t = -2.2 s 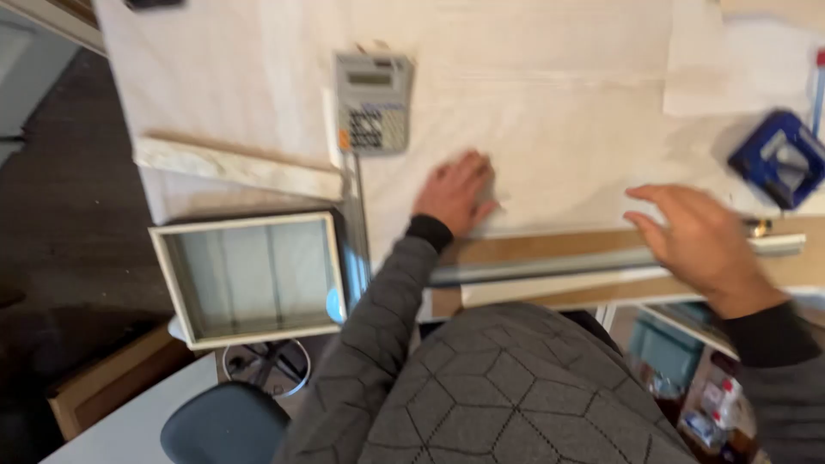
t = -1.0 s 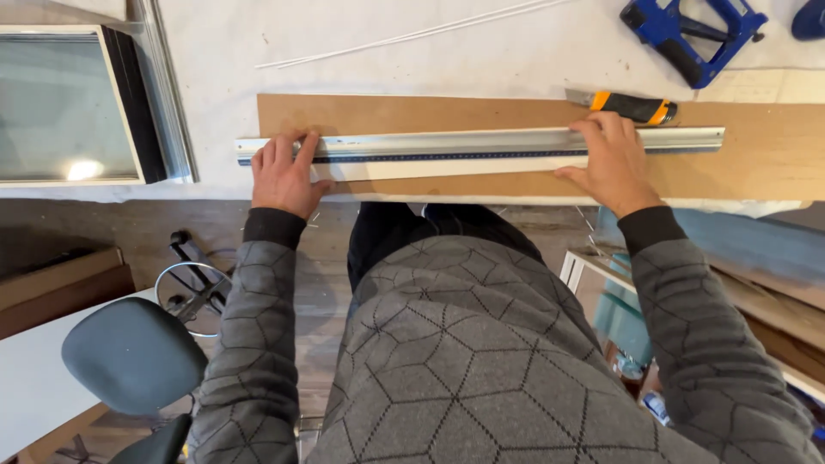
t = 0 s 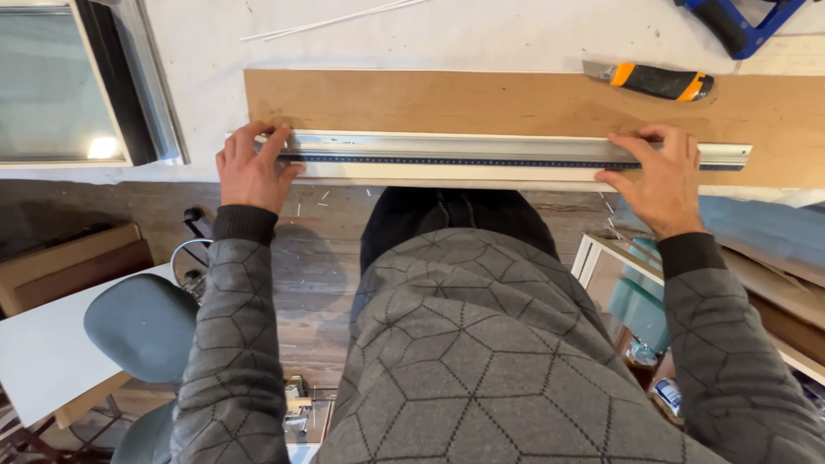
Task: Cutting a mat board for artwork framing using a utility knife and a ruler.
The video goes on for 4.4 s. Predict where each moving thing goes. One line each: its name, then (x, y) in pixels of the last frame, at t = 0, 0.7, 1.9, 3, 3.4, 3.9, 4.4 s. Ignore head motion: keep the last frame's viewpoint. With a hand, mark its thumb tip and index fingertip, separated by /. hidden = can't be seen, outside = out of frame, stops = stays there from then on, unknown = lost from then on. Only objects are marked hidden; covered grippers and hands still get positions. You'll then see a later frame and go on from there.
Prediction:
long aluminium ruler: (487, 151) (487, 163) (482, 169) (483, 168) (482, 170) (479, 178) (480, 170)
white mat board strip: (445, 171) (446, 183) (440, 188) (441, 187) (442, 187) (442, 195) (447, 183)
left hand: (299, 173)/(287, 131) (303, 204)/(286, 147) (298, 201)/(288, 149) (295, 201)/(289, 150) (295, 202)/(289, 150) (296, 208)/(289, 157) (288, 201)/(286, 154)
right hand: (599, 178)/(616, 142) (597, 182)/(614, 152) (591, 203)/(606, 158) (622, 192)/(635, 159) (597, 201)/(609, 154) (592, 211)/(600, 165) (600, 204)/(602, 161)

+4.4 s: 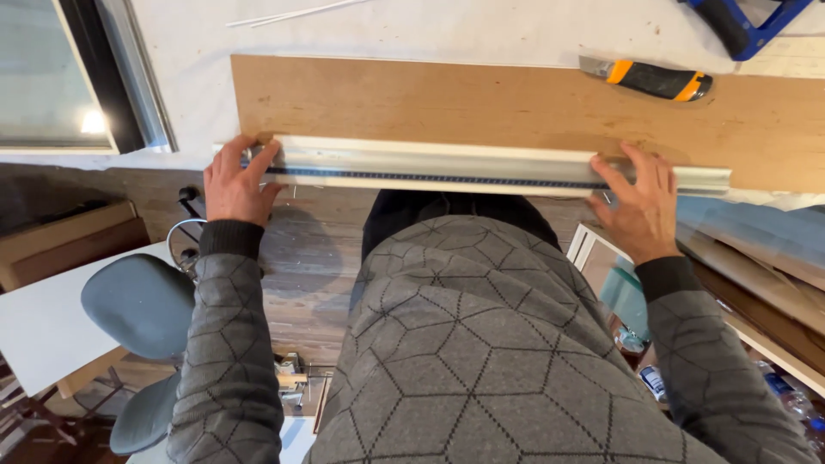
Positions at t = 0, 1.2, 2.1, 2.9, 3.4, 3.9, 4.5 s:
long aluminium ruler: (470, 169) outside (217, 25) stops
white mat board strip: (436, 182) outside (395, 60) stops
long board, brown on one side and cream on the other: (561, 124) (561, 124) (591, 123) (609, 157) (598, 244) (597, 256) (599, 187)
orange and black utility knife: (651, 80) outside (676, 29) stops
right hand: (591, 205)/(594, 162) (682, 50)/(661, 26) (623, 93)/(652, 54) (630, 169)/(675, 105) (626, 242)/(619, 233) (642, 253)/(630, 241) (715, 217)/(697, 207)

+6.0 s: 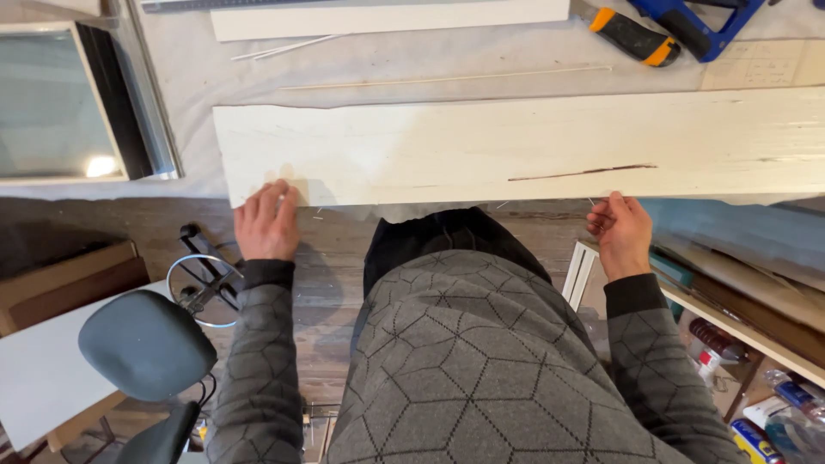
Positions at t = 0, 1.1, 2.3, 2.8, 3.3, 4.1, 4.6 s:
long aluminium ruler: (219, 4) (219, 4) (219, 4) (219, 4) outside outside (399, 126)
white mat board strip: (391, 18) (391, 18) (391, 18) (391, 18) (391, 18) outside (324, 143)
long board, brown on one side and cream on the other: (554, 148) (535, 144) (496, 124) stops
thin white mat offcut: (445, 79) (445, 79) (400, 81) (380, 17) hidden hidden hidden
left hand: (289, 202)/(295, 188) (245, 190)/(231, 189) (207, 169)/(205, 169) (235, 60)/(229, 53) (258, 77)/(241, 50) (244, 102)/(215, 72) (260, 174)/(242, 155)
right hand: (619, 195)/(609, 203) (637, 183)/(638, 174) (504, 66)/(508, 67) outside (446, 26)/outside (486, 8)/outside (455, 156)/(451, 126)

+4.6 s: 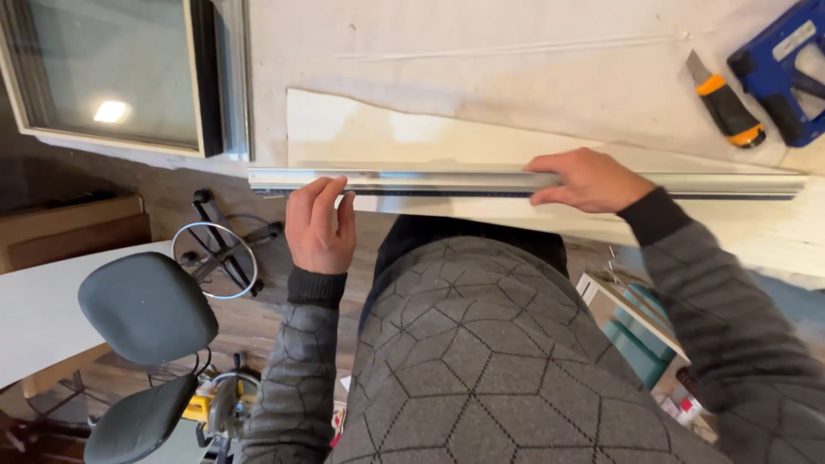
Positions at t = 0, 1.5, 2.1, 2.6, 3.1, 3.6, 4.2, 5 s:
long aluminium ruler: (522, 184) (524, 181) (521, 182) (527, 184) (519, 183) (526, 183) (529, 199) (548, 56)
white mat board strip: (477, 205) (484, 200) (485, 199) (487, 202) (486, 202) (488, 200) (496, 209) (516, 66)
left hand: (350, 194)/(343, 176) (363, 195)/(352, 147) (359, 193)/(355, 150) (346, 182)/(347, 147) (347, 179)/(339, 149) (356, 186)/(352, 142) (380, 197)/(379, 158) (396, 85)/(394, 27)
right hand: (533, 202)/(530, 171) (618, 211)/(639, 183) (618, 217)/(639, 186) (632, 213)/(644, 191) (633, 214)/(648, 194) (621, 218)/(649, 190) (629, 218)/(650, 190) (673, 101)/(698, 62)

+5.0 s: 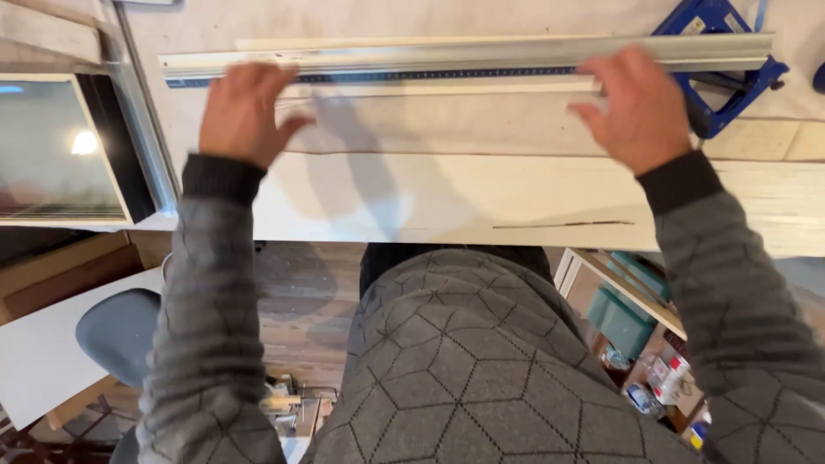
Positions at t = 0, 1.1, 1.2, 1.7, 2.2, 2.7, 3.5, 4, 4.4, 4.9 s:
long aluminium ruler: (467, 62) hidden hidden hidden hidden hidden hidden hidden hidden (485, 52)
white mat board strip: (425, 85) hidden hidden hidden hidden hidden hidden hidden hidden (377, 1)
long board, brown on one side and cream on the other: (528, 202) (508, 260) (503, 262) (465, 287) (510, 294) (487, 271) (487, 269) (459, 284) (444, 298) (478, 301)
left hand: (308, 122)/(290, 70) (340, 280)/(341, 275) (344, 301)/(351, 291) (340, 358)/(351, 347) (361, 325)/(344, 300) (376, 294)/(375, 276) (369, 296)/(367, 284) (328, 299)/(319, 284) (354, 311)/(342, 279) (379, 306)/(372, 275)
right hand: (571, 113)/(587, 74) (599, 292)/(568, 277) (574, 293)/(562, 282) (548, 325)/(539, 320) (490, 340)/(485, 328) (439, 330)/(432, 320) (442, 325)/(433, 318) (469, 330)/(456, 324) (492, 332)/(484, 333) (495, 347)/(486, 336)

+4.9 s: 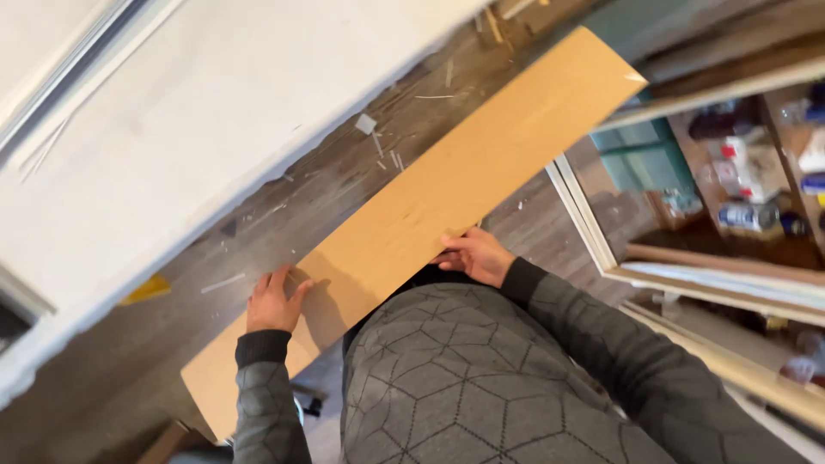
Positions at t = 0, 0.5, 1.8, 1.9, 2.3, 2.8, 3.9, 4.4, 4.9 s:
long board, brown on one side and cream on the other: (419, 219) (550, 186) (640, 167) (614, 150) (524, 103) (475, 80) (479, 236) (276, 443) outside
left hand: (314, 285)/(290, 264) (442, 237)/(428, 229) (639, 165)/(657, 150) (613, 159)/(630, 143) (507, 120)/(520, 98) (452, 96)/(465, 76) (453, 267)/(463, 241) (294, 446)/(277, 437) outside
right hand: (448, 236)/(437, 236) (547, 222)/(528, 216) (655, 164)/(655, 161) (640, 146)/(642, 140) (575, 77)/(572, 60) (515, 66)/(518, 49) (548, 238)/(539, 233) (295, 455)/(286, 454) outside

